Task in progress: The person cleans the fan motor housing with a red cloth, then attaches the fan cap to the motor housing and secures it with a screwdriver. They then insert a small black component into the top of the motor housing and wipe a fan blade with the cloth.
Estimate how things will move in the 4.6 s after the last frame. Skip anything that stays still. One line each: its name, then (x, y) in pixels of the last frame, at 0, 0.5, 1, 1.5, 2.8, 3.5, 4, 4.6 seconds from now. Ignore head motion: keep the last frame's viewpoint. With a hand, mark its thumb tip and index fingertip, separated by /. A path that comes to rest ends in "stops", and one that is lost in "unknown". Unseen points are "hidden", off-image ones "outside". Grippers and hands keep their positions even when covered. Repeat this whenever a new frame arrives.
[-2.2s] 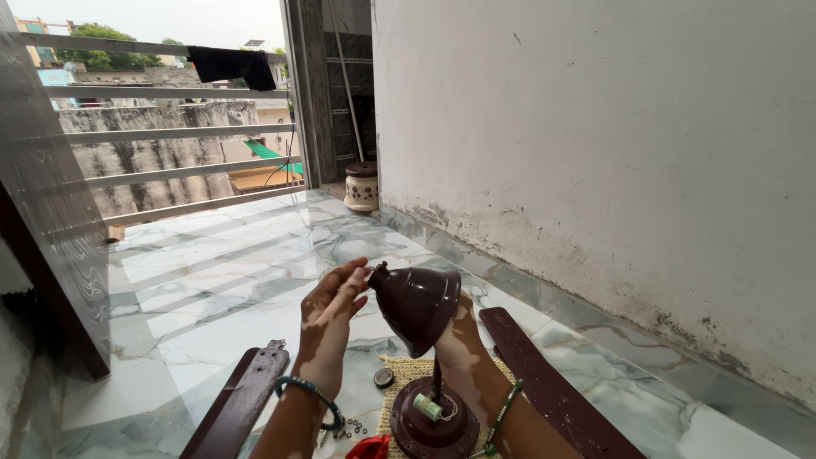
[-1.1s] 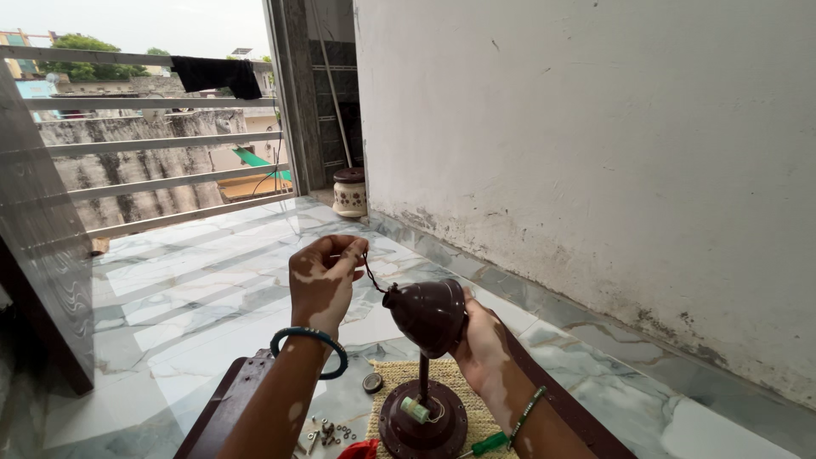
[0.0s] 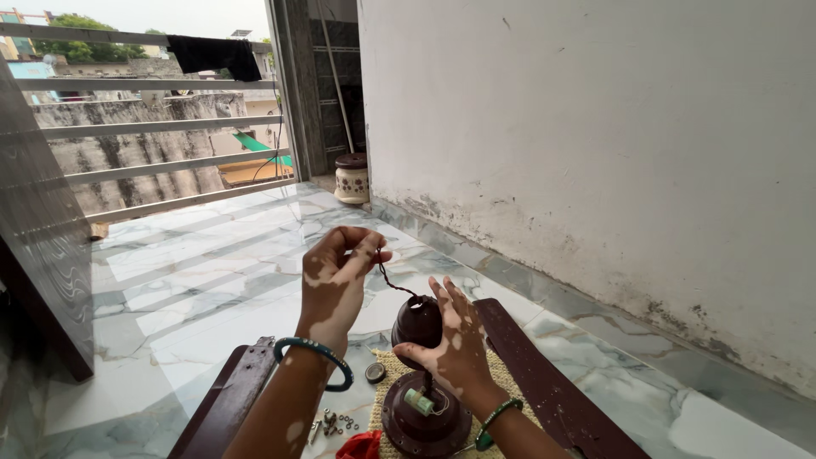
maroon bell-shaped fan cap: (418, 329) (429, 325) (426, 328) (431, 334) (430, 338) (434, 357) (431, 362) (434, 382)
twisted red and black wire: (389, 282) (380, 291) (378, 291) (381, 300) (387, 356) stops
left hand: (373, 235)/(380, 239) (353, 247)/(361, 255) (348, 249)/(355, 258) (350, 258)/(360, 263) (436, 405)/(409, 347) (443, 388)/(423, 357) (438, 397)/(403, 354) (433, 415)/(403, 370)
right hand: (395, 350)/(431, 276) (412, 333)/(441, 291) (407, 333)/(447, 298) (413, 338)/(447, 309) (430, 349)/(453, 315) (441, 372)/(454, 336) (448, 384)/(454, 351) (464, 400)/(452, 365)

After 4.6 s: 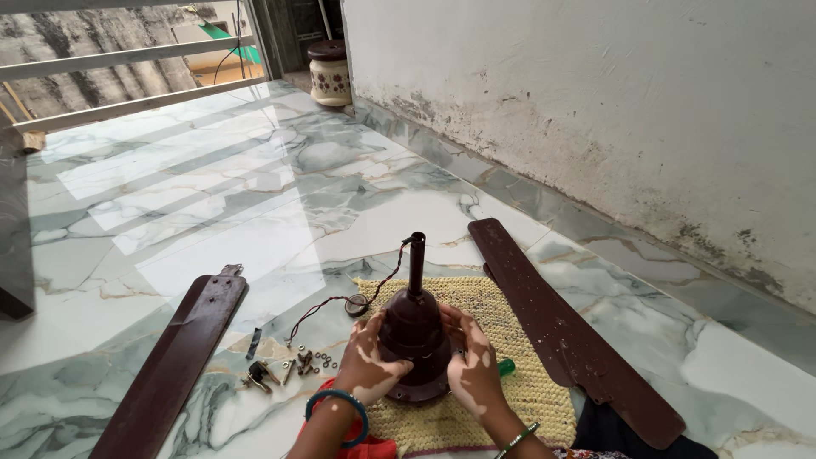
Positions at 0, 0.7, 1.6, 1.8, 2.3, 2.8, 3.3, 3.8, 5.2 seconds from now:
maroon bell-shaped fan cap: (413, 326) (411, 336) (412, 339) stops
green-handled screwdriver: (504, 367) (504, 367) (504, 367) (504, 367) (504, 367) (504, 367) (504, 367) (472, 373) (502, 413)
left hand: (411, 366)/(377, 312) (399, 354)/(381, 317) (382, 364)/(370, 330) (379, 366)/(368, 335) (383, 371)/(372, 342) (378, 347)/(379, 347) (374, 353)/(379, 351) (372, 355)/(378, 354) (442, 403)/(447, 406)
right hand: (448, 351)/(435, 310) (447, 360)/(439, 320) (462, 375)/(462, 326) (461, 375)/(461, 330) (459, 368)/(461, 328) (458, 365)/(459, 326) (461, 366)/(456, 337) (499, 398)/(482, 371) (507, 410)/(484, 380)

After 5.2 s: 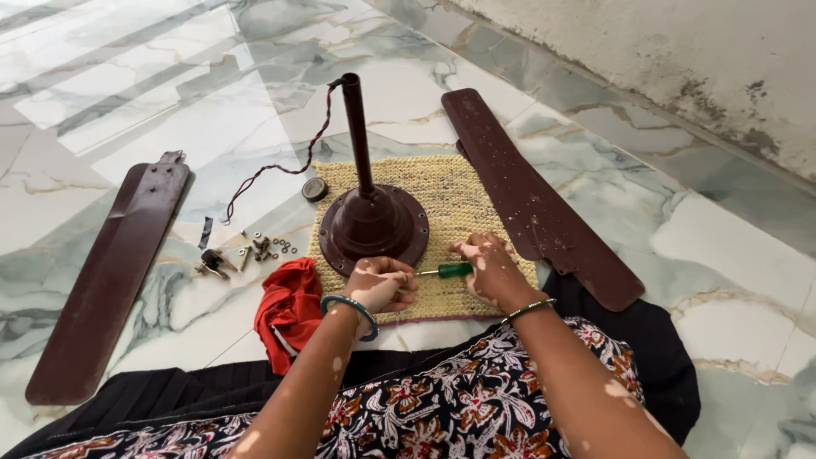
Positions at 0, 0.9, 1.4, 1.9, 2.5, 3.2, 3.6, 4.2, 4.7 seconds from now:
green-handled screwdriver: (442, 270) (475, 268) (455, 203) (431, 204) (428, 203) (427, 199) (430, 198) (434, 194) (466, 182)
left hand: (405, 272)/(412, 275) (378, 270)/(391, 272) (343, 249)/(329, 230) (375, 254)/(327, 207) (384, 258)/(338, 201) (390, 249)/(340, 194) (391, 254)/(343, 197) (393, 249)/(357, 200) (391, 244)/(354, 198)
right hand: (474, 277)/(453, 251) (495, 273)/(476, 258) (452, 213)/(447, 200) (426, 213)/(423, 206) (426, 212)/(422, 206) (422, 211)/(420, 205) (425, 209)/(423, 203) (428, 206)/(425, 200) (464, 196)/(457, 186)

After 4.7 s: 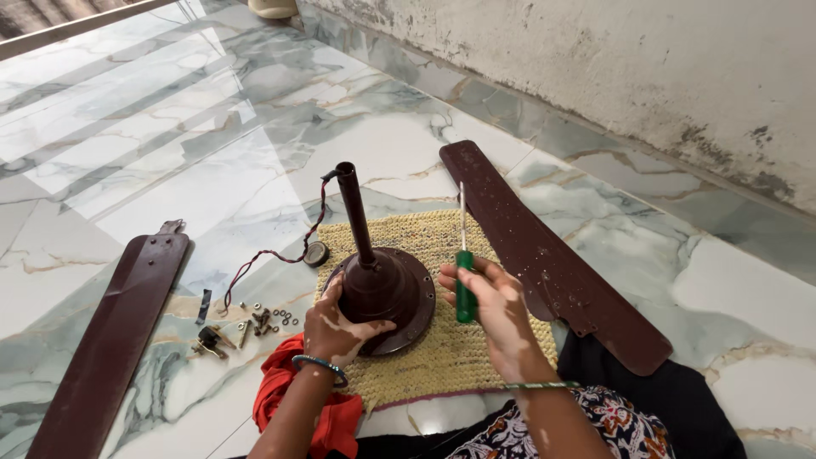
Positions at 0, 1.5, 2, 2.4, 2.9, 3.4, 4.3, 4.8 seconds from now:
green-handled screwdriver: (465, 260) (450, 316) (449, 314) (448, 314) (439, 319) stops
right hand: (464, 272)/(456, 260) (464, 312)/(454, 316) (461, 310)/(452, 317) (461, 311)/(451, 317) (449, 319)/(444, 321) (440, 333)/(444, 319) (441, 335)/(447, 316) (448, 321)/(446, 313)

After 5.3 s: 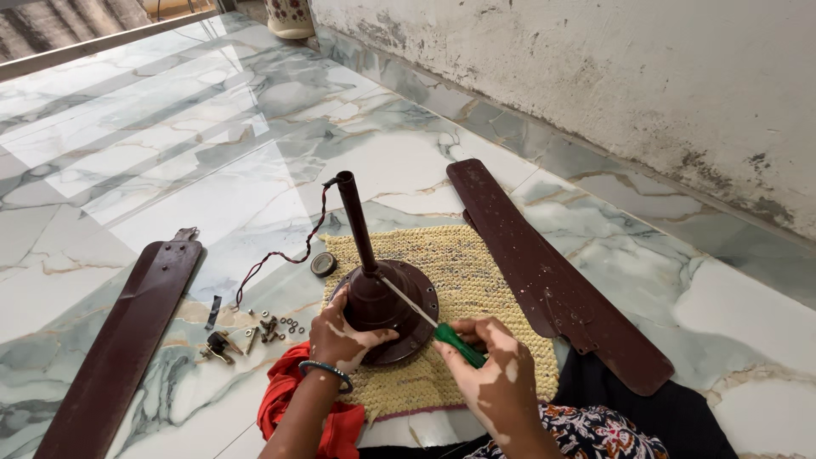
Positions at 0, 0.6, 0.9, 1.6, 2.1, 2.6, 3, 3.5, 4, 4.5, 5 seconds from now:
green-handled screwdriver: (441, 331) (439, 331) (440, 328) (438, 329) (437, 329) (438, 332) (421, 346) (457, 295) (431, 298) (468, 302) (455, 325)
right hand: (440, 346)/(455, 333) (425, 345)/(448, 322) (445, 335)/(449, 333) (440, 341)/(445, 334) (440, 342)/(451, 333) (435, 347)/(449, 331) (431, 336)/(435, 335) (452, 303)/(448, 307) (427, 302)/(417, 301) (460, 312)/(470, 301) (458, 333)/(467, 317)

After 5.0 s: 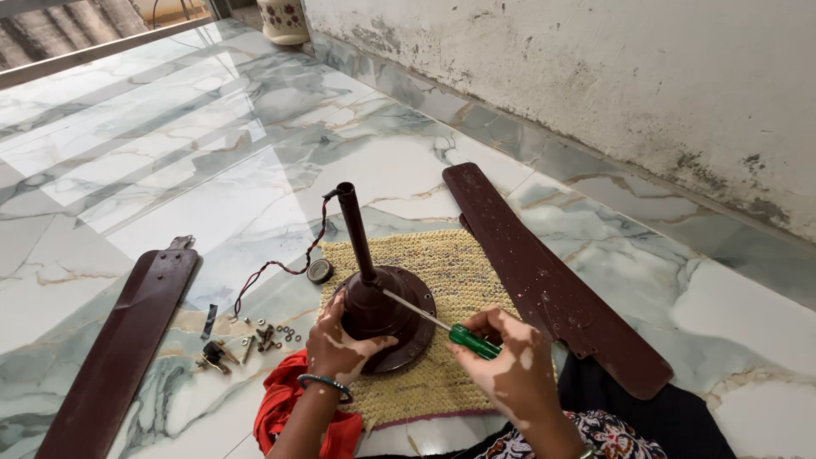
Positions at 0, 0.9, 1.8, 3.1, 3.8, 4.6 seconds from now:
green-handled screwdriver: (455, 331) (445, 332) (443, 331) stops
left hand: (396, 337)/(350, 290) (394, 337)/(351, 291) (396, 336)/(349, 291) (394, 336)/(348, 290) (364, 298)/(348, 266) (369, 285)/(352, 266)
right hand: (458, 340)/(467, 324) (451, 346)/(461, 329) (449, 347)/(455, 330) (433, 347)/(448, 340) (435, 350)/(450, 333) (439, 346)/(449, 329)

